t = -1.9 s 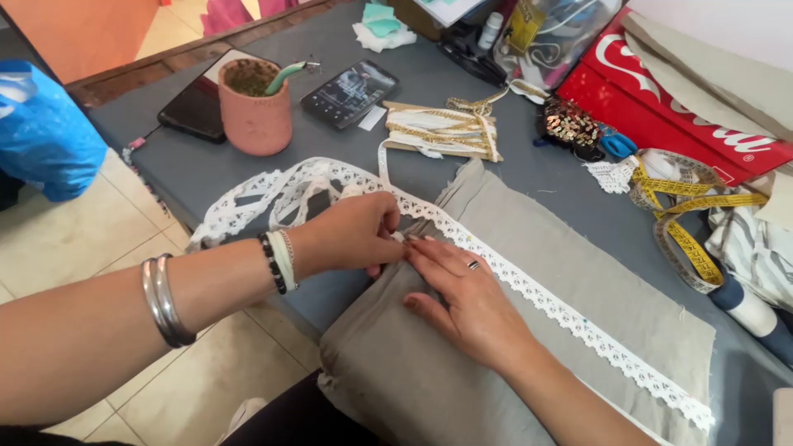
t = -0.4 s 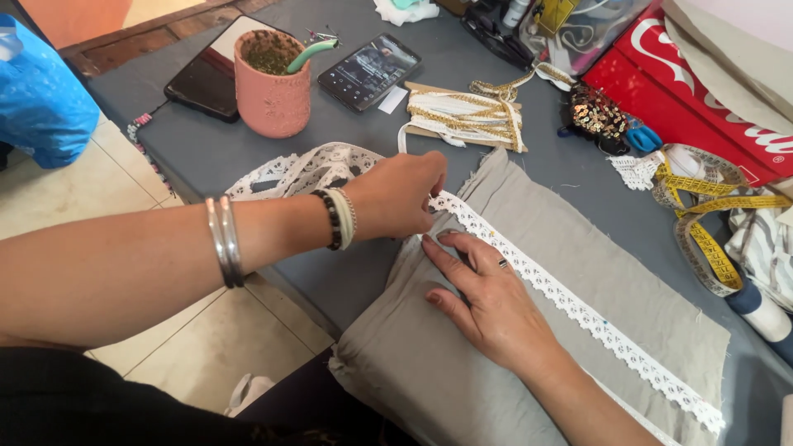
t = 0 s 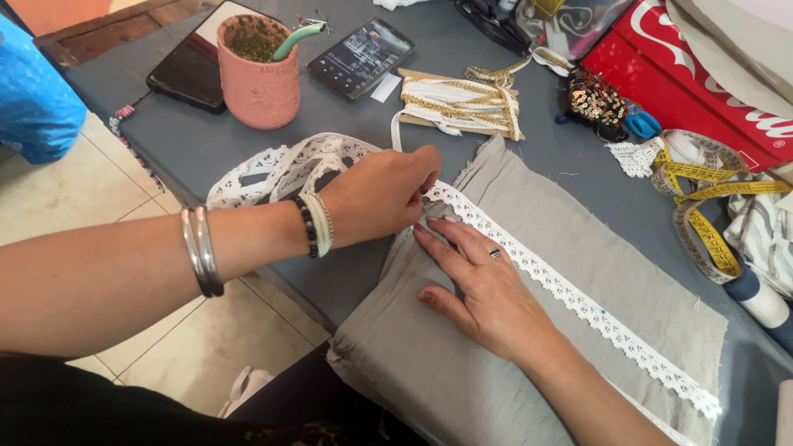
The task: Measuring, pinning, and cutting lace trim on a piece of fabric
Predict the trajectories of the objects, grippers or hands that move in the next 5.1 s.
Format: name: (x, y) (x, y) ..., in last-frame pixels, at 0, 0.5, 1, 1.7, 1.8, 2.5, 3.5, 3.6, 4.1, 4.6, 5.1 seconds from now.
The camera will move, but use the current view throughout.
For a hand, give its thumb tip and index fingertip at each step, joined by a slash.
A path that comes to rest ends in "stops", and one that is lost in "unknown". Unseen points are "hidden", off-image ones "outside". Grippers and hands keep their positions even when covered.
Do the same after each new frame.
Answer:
narrow white ribbon: (419, 203) (405, 218) (406, 219) (400, 215) (399, 215) (425, 238) (477, 278) (478, 278) (475, 283) (480, 286) (463, 270)
left hand: (403, 193)/(419, 184) (386, 237)/(397, 215) (408, 232)/(401, 214) (351, 307)/(323, 273) (340, 306)/(312, 271) (380, 241)/(421, 215) (358, 245)/(412, 229) (357, 250)/(409, 231) (362, 232)/(399, 224) (361, 241)/(405, 225) (364, 241)/(407, 223)
right hand: (422, 290)/(419, 231) (414, 288)/(412, 227) (417, 287)/(414, 226) (413, 288)/(409, 227) (411, 288)/(408, 227) (419, 281)/(421, 221) outside/(587, 374) outside/(600, 377) outside/(661, 423) outside/(662, 418) (547, 434)/(583, 360)

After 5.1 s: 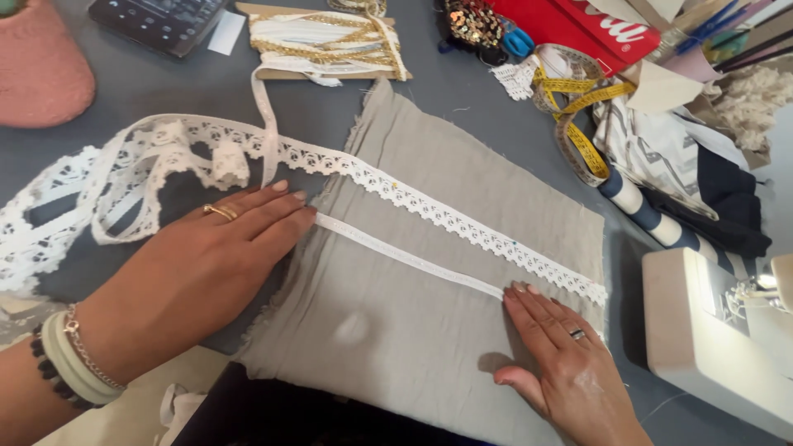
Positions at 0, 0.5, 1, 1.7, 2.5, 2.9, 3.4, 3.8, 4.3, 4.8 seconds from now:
narrow white ribbon: (384, 248) (361, 243) (323, 225) (324, 205) (270, 122) (257, 110) (286, 198) (384, 248) (419, 261) (415, 260)
left hand: (262, 250)/(309, 215) (271, 257)/(311, 219) (284, 251)/(285, 255) (297, 225)/(300, 223) (301, 228)/(341, 187) (286, 217)/(292, 220) (339, 293)/(332, 209) (351, 310)/(335, 223) (325, 307)/(321, 224) (313, 301)/(317, 217)
right hand: (493, 372)/(510, 298) (434, 362)/(437, 276) (353, 315)/(344, 234) (342, 301)/(331, 221) (336, 298)/(322, 218) (334, 300)/(317, 217) (337, 302)/(336, 215) (456, 364)/(458, 271) (536, 415)/(560, 332) (623, 357)/(622, 337)

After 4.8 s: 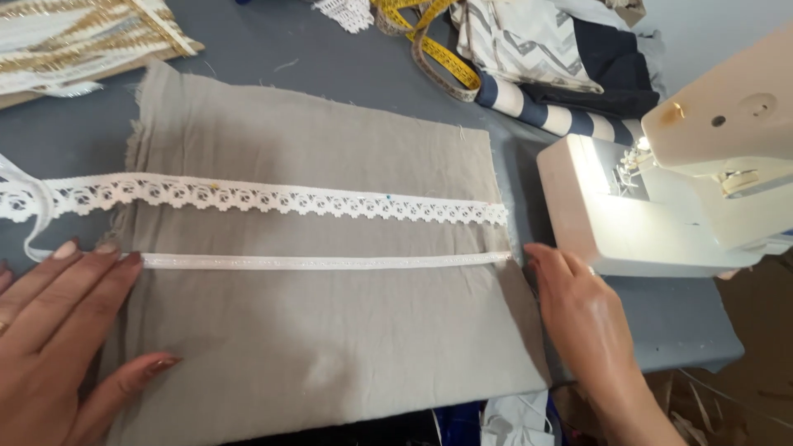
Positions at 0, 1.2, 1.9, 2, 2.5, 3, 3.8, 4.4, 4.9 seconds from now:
narrow white ribbon: (285, 261) (302, 262) (309, 260) (313, 258) (299, 262) (275, 270) (297, 262) (297, 263) (289, 269)
yellow measuring tape: (424, 35) (424, 35) (424, 35) (424, 35) (424, 35) (424, 35) outside outside (319, 58)
left hand: (168, 357)/(132, 263) (103, 309)/(143, 268) (121, 282)/(134, 273) (128, 282)/(141, 268) (123, 286)/(135, 268) (111, 309)/(132, 261) (132, 308)/(148, 255) (119, 314)/(148, 258) (110, 310)/(139, 261)
right hand: (538, 271)/(533, 252) (514, 273)/(504, 245) (514, 331)/(506, 257) (522, 322)/(509, 257) (533, 285)/(510, 256) (513, 165)/(497, 135) outside outside (344, 57)/(343, 23)

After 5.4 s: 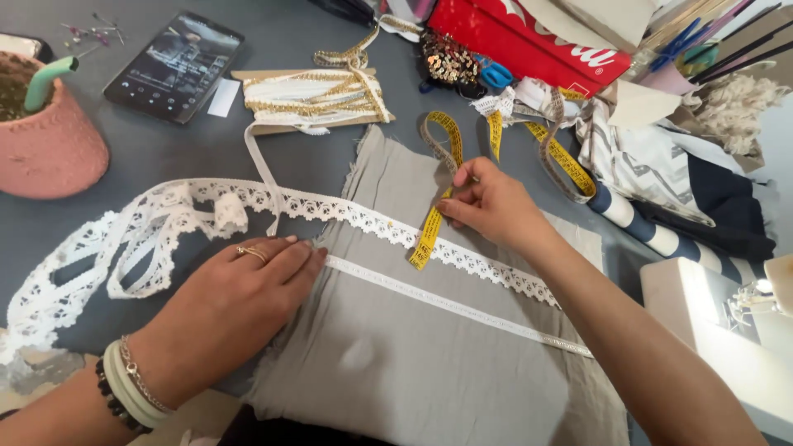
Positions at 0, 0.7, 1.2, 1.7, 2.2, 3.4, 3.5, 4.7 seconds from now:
yellow measuring tape: (456, 155) (458, 170) (470, 177) (476, 170) (473, 168) (470, 167) (472, 168) (517, 196)
right hand: (440, 206)/(459, 192) (464, 216)/(467, 210) (471, 234)/(470, 229) (473, 233)/(470, 229) (470, 235)/(468, 231) (467, 233)/(465, 229) (468, 233)/(467, 230) (546, 264)/(544, 263)

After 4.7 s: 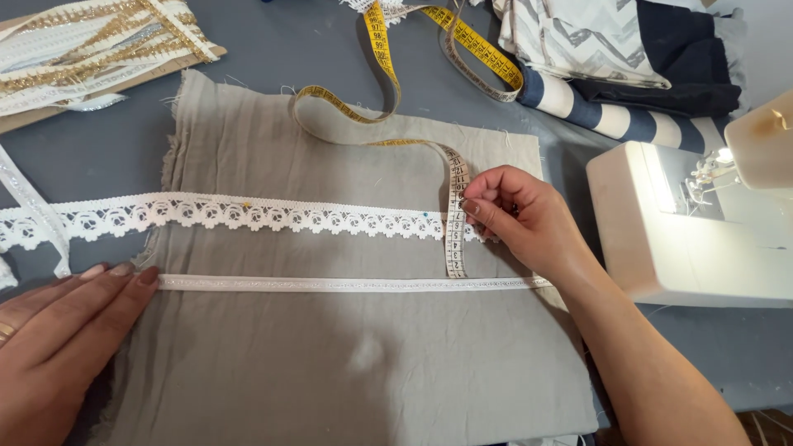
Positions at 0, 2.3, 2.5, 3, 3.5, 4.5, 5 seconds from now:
narrow white ribbon: (304, 285) (286, 281) (287, 281) (291, 282) (298, 283) (234, 294) (238, 289)
yellow measuring tape: (384, 139) (411, 178) (409, 179) (412, 181) (415, 181) (285, 130) (285, 137)
left hand: (105, 333)/(147, 275) (136, 265)/(104, 308) unknown
right hand: (468, 203)/(467, 202) (558, 206)/(536, 205) (558, 208)/(535, 208) (553, 204)/(535, 206) (548, 205)/(533, 208) (240, 180)/(233, 174) (240, 185)/(230, 177)

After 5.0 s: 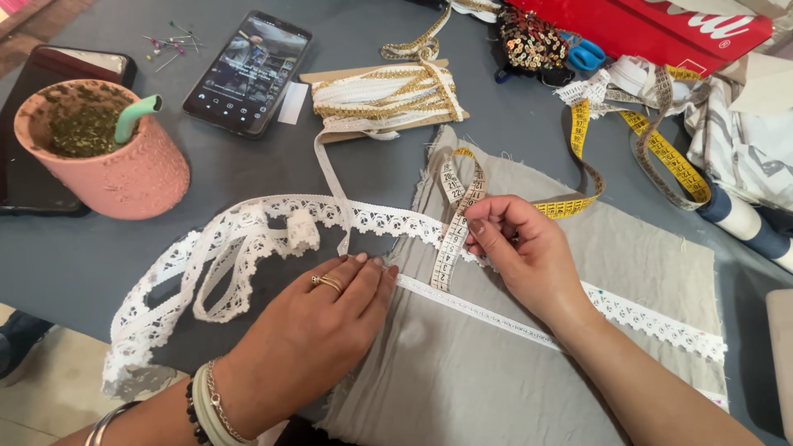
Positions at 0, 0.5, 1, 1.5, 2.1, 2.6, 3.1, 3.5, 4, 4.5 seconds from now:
narrow white ribbon: (473, 310) (476, 311) (485, 324) (494, 327) (475, 320) (460, 314) (413, 298) (406, 292) (401, 285) (390, 287)
yellow measuring tape: (473, 188) (473, 191) (565, 152) (654, 129) stops
small sewing pin: hidden hidden hidden hidden hidden hidden (475, 266) (468, 273) (469, 276) (447, 289)
left hand: (367, 305)/(391, 272) (368, 305)/(392, 271) (368, 315)/(394, 279) (356, 307)/(386, 282) (362, 313)/(386, 277) (367, 305)/(386, 276) (373, 300)/(384, 294) (386, 271)/(379, 268) (387, 248)/(377, 253) (383, 255)/(374, 249)
right hand: (477, 225)/(468, 217) (479, 227)/(470, 218) (618, 128)/(621, 118) (693, 123)/(690, 113) (519, 23)/(519, 18) (543, 10)/(539, 17) (462, 271)/(451, 269) (454, 274)/(444, 274) (454, 279)/(443, 281) (432, 293)/(425, 298)

